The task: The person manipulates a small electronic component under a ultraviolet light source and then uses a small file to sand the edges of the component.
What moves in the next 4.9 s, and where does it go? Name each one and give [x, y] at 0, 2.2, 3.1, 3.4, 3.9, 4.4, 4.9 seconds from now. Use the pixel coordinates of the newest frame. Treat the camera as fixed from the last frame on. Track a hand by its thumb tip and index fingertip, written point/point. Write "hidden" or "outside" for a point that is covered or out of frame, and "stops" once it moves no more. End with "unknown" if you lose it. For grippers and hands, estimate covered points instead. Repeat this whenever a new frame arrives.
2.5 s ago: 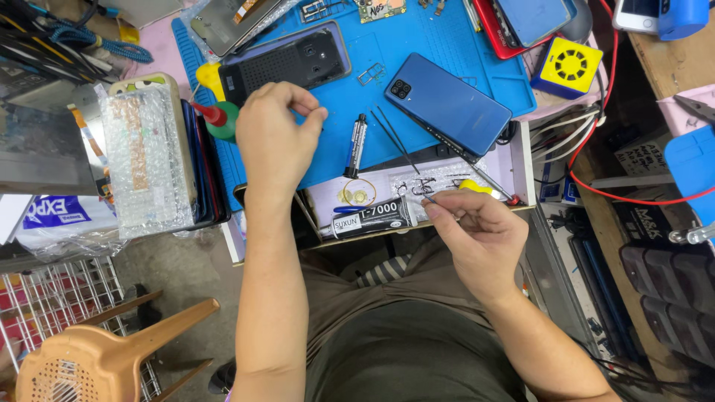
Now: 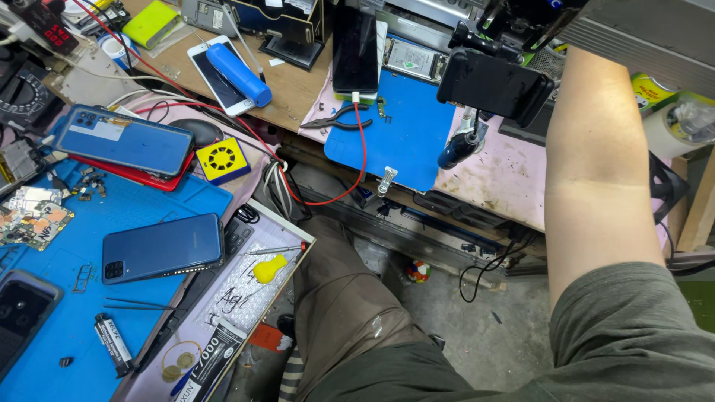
small metal file with pink handle: hidden hidden [236, 368] [236, 377] [215, 375] [226, 385] [222, 394]

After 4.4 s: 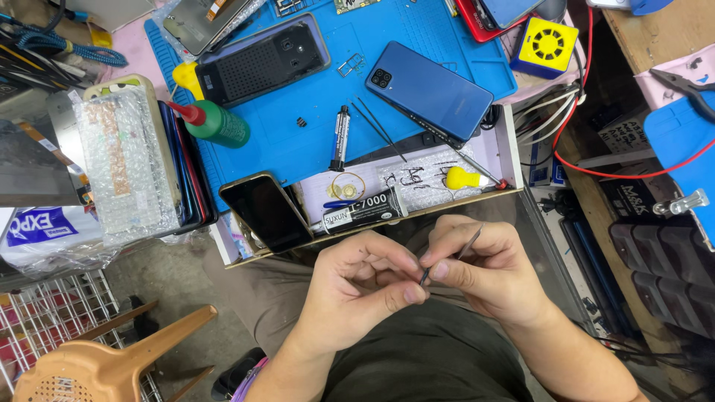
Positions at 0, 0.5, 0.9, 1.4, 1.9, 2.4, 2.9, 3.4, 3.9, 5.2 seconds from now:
small thin blue phone component: [425, 276] [405, 267] [402, 279] [399, 278] [398, 267] [401, 269] [402, 264] [404, 259] [410, 264] [409, 256]
small metal file with pink handle: [468, 245] [450, 245] [418, 272] [416, 273] [411, 260] [413, 266] [417, 264] [429, 256] [420, 262] [418, 248]
left hand: [413, 289]/[410, 267] [398, 283]/[403, 253] [400, 284]/[407, 260] [395, 284]/[404, 260] [385, 272]/[395, 256] [390, 270]/[402, 258] [388, 266]/[398, 253] [390, 265]/[403, 251] stops
right hand: [436, 272]/[429, 263] [453, 263]/[430, 259] [437, 281]/[422, 286] [437, 285]/[422, 270] [430, 282]/[425, 253] [430, 281]/[430, 254] [432, 273]/[430, 253] [446, 276]/[443, 251] [436, 270]/[434, 250] [436, 263]/[433, 248]

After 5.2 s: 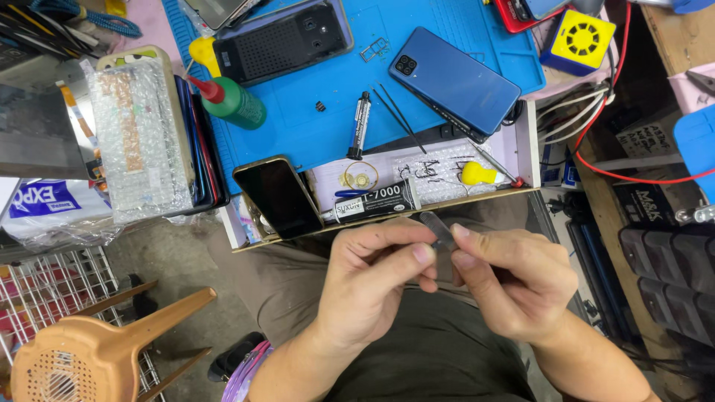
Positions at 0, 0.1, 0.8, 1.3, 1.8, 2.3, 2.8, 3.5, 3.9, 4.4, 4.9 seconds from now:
small thin blue phone component: [436, 245] [428, 248] [442, 253] [446, 258] [449, 263] [446, 267] [446, 271] [447, 268] [446, 269] [422, 265] [431, 276]
small metal file with pink handle: [444, 237] [442, 250] [498, 233] [507, 238] [515, 240] [514, 251] [515, 269] [510, 237] [505, 237] [471, 253] [436, 266]
left hand: [420, 252]/[429, 238] [416, 252]/[426, 238] [427, 262]/[434, 244] [424, 264]/[418, 239] [431, 270]/[431, 251] [429, 273]/[429, 258] [437, 278]/[432, 255] [433, 276]/[427, 254] [439, 281]/[435, 257] [412, 273]/[410, 251] [421, 277]/[413, 255]
right hand: [461, 253]/[461, 238] [456, 256]/[456, 240] [460, 256]/[462, 236] [462, 259]/[468, 247] [465, 271]/[474, 256] [464, 275]/[469, 262] [456, 280]/[471, 266] [464, 278]/[469, 270] [460, 280]/[466, 271] [487, 272]/[451, 253] [452, 282]/[442, 253]

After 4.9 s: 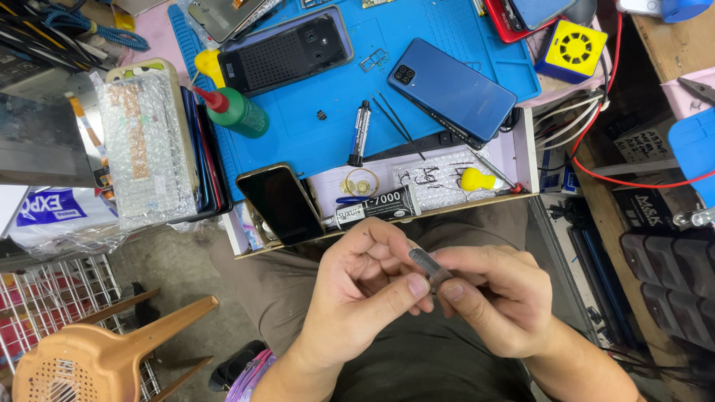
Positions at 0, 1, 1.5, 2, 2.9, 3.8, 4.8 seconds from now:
small thin blue phone component: [428, 278] [429, 264] [429, 257] [433, 260] hidden [442, 276] [400, 250]
small metal file with pink handle: [433, 269] [433, 245] [433, 249] [434, 244] [418, 243] [488, 251] [434, 228]
left hand: [418, 279]/[410, 258] [415, 266]/[425, 256] [417, 263]/[420, 253] [421, 267]/[424, 256] [412, 266]/[414, 258] [425, 287]/[421, 261] [392, 261]/[393, 242]
right hand: [449, 284]/[439, 255] [452, 268]/[449, 242] [447, 270]/[447, 238] [449, 265]/[445, 231] [439, 266]/[428, 235] [469, 278]/[465, 268] [419, 255]/[415, 253]

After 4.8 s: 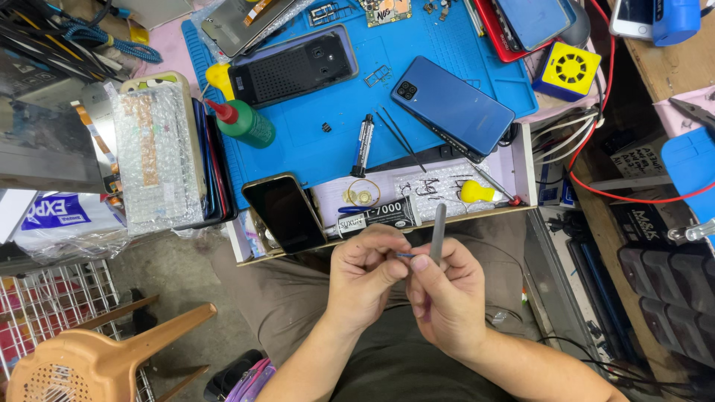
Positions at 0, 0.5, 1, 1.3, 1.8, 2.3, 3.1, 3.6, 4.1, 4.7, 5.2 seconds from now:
small metal file with pink handle: [438, 236] [427, 249] [411, 272] [410, 276] [407, 284] [408, 290] [410, 274] [408, 282] [404, 278] [408, 281] [402, 275]
left hand: [397, 266]/[398, 248] [385, 257]/[386, 242] [394, 267]/[394, 255] [392, 267]/[398, 263] [393, 277]/[395, 267] [394, 287]/[394, 272] [411, 285]/[409, 277] [402, 282]/[401, 276] [398, 276]/[396, 268] [397, 277]/[396, 268] [397, 268]/[395, 260]
right hand: [423, 262]/[419, 259] [438, 277]/[438, 247] [424, 295]/[430, 271] [425, 298]/[423, 281] [423, 298]/[422, 283] [428, 306]/[428, 291] [435, 302]/[431, 290] [431, 301]/[430, 288] [431, 292]/[427, 279] [434, 301]/[429, 287] [423, 288]/[418, 275]

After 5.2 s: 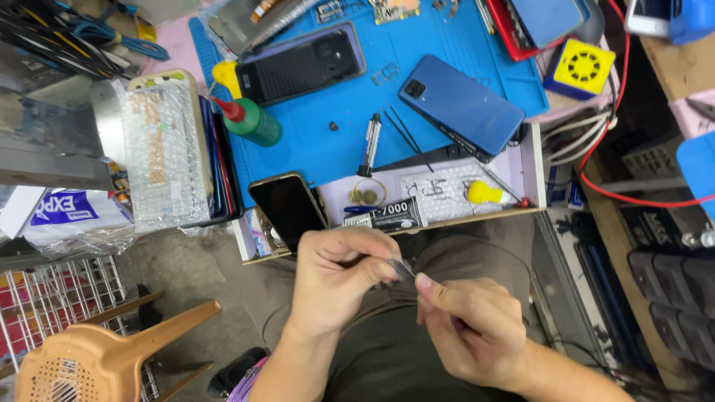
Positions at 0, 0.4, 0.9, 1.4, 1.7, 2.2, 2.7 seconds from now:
small thin blue phone component: hidden hidden [400, 264] [405, 268] [406, 272] [412, 280] [412, 283]
small metal file with pink handle: [406, 274] [400, 239] [448, 270] [446, 264] [449, 262] [449, 260] [457, 261]
left hand: [401, 266]/[399, 258] [401, 260]/[397, 254] [395, 265]/[395, 257] [397, 271]/[397, 259] [394, 272]/[394, 254] [399, 276]/[394, 269] [396, 282]/[394, 271]
right hand: [427, 287]/[422, 274] [425, 274]/[418, 262] [437, 289]/[448, 251] [417, 277]/[423, 263] [421, 276]/[428, 268] [427, 284]/[429, 279] [430, 287]/[434, 281]

